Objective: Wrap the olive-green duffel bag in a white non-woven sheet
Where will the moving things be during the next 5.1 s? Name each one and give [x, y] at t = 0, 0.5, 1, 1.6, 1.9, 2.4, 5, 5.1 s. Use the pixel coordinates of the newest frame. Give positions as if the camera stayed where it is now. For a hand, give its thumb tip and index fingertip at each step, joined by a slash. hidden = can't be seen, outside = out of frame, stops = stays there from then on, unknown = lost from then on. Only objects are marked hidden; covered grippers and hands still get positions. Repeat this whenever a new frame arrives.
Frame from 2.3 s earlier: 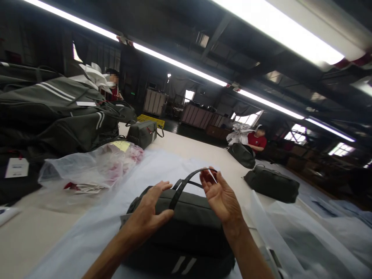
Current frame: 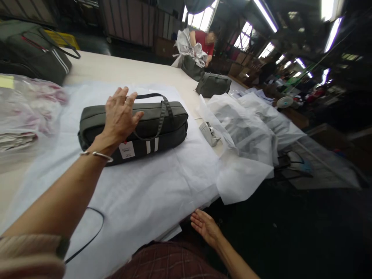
olive-green duffel bag with white stripes: [137, 132] [137, 132] [138, 135] [140, 131] [138, 129] [137, 132] [149, 136] [148, 136]
white non-woven sheet: [134, 178] [143, 173] [152, 169] [152, 170] [149, 169] [151, 173] [146, 172] [146, 172]
left hand: [143, 113]/[136, 96] [134, 105]/[123, 90] [133, 103]/[127, 105] [153, 114]/[150, 102] [147, 131]/[153, 119] [159, 138]/[161, 137] [119, 152]/[127, 138] [120, 152]/[124, 138]

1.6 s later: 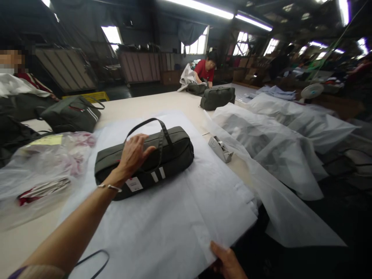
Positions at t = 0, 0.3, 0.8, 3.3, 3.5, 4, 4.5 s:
olive-green duffel bag with white stripes: [146, 161] [146, 159] [146, 162] [150, 166] [149, 166] [143, 169] [147, 168]
white non-woven sheet: [160, 201] [157, 200] [159, 206] [148, 207] stops
left hand: [151, 147]/[148, 136] [150, 162]/[153, 150] [162, 167]/[164, 165] [127, 187]/[132, 173] [127, 187]/[127, 174] [141, 152]/[137, 139] [149, 161]/[146, 147]

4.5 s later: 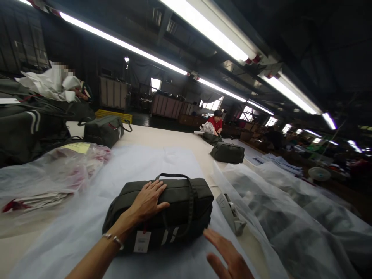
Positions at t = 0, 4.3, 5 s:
olive-green duffel bag with white stripes: [161, 212] [155, 225] [152, 231]
white non-woven sheet: [148, 225] [160, 202] [149, 204]
left hand: [166, 204]/[167, 186] [76, 216]/[77, 214] [110, 237]/[126, 209]
right hand: [195, 241]/[194, 218] [205, 222]/[199, 226] [204, 205]/[199, 197]

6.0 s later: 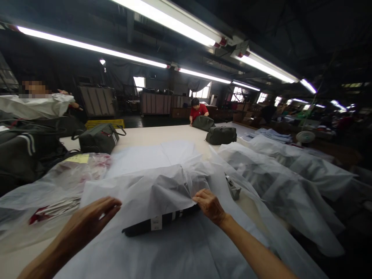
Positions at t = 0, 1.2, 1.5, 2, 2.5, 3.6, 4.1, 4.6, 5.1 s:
olive-green duffel bag with white stripes: [163, 213] [167, 199] [169, 204] [170, 207] [167, 205] [176, 196] [160, 200] stops
white non-woven sheet: [154, 194] [175, 188] [177, 196] [175, 199] [175, 202] [163, 204] [152, 198] [151, 220] [142, 213]
left hand: [120, 209]/[121, 207] [189, 194]/[198, 184] [191, 194]/[199, 183] [192, 198]/[201, 190] [191, 197]/[200, 190] [191, 195]/[197, 192] [168, 186]/[171, 178] outside outside
right hand: [196, 199]/[192, 200] [231, 196]/[231, 197] outside outside outside [197, 176]/[200, 180] [187, 166]/[190, 167] stops

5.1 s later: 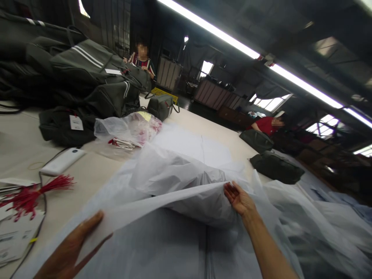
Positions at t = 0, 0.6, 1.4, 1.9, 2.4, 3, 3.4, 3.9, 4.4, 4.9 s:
olive-green duffel bag with white stripes: [192, 195] [192, 195] [192, 195] [192, 195] [192, 188] [196, 188] [196, 186] [195, 188] stops
white non-woven sheet: [177, 194] [182, 183] [184, 182] [179, 183] [186, 182] [195, 182] [200, 185] [203, 189] [204, 189] [196, 186]
left hand: [106, 212]/[108, 207] [177, 173]/[177, 157] [180, 168]/[179, 158] [203, 192]/[207, 192] [219, 197]/[226, 186] [223, 191]/[227, 179] [221, 192]/[225, 178] [221, 191]/[224, 176] [222, 193]/[222, 177] [221, 194]/[223, 179]
right hand: [231, 180]/[232, 184] [230, 183]/[232, 183] [230, 182]/[232, 184] [231, 181]/[233, 183] [234, 179]/[231, 180] [270, 194]/[266, 191] [286, 235]/[273, 231] [281, 228]/[277, 227] [284, 202]/[281, 203] [274, 218]/[268, 221]

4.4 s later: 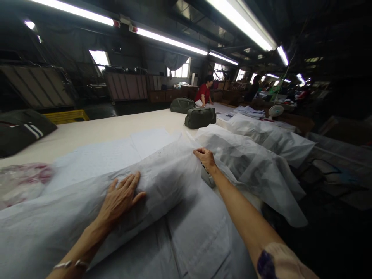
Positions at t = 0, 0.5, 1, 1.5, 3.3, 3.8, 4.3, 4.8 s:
olive-green duffel bag with white stripes: [122, 211] [124, 212] [127, 209] [127, 207] [129, 208] [137, 208] [143, 206] [140, 210]
white non-woven sheet: [116, 211] [104, 216] [99, 215] [101, 213] [123, 206] [116, 212] [121, 208] [119, 207]
strip of clear tape: hidden hidden hidden hidden hidden [201, 170] [145, 168] [142, 161]
left hand: [144, 191]/[139, 174] [145, 192]/[141, 175] [147, 193]/[142, 176] [148, 194]/[145, 175] [152, 186]/[150, 173] [155, 187]/[153, 172] [160, 188]/[154, 172] [162, 191]/[154, 173]
right hand: [193, 150]/[195, 151] [197, 166]/[198, 170] [137, 182]/[128, 178] [136, 171]/[135, 168] [216, 171]/[219, 176] [200, 170]/[206, 173] [147, 168]/[147, 164] [142, 157]/[143, 156]

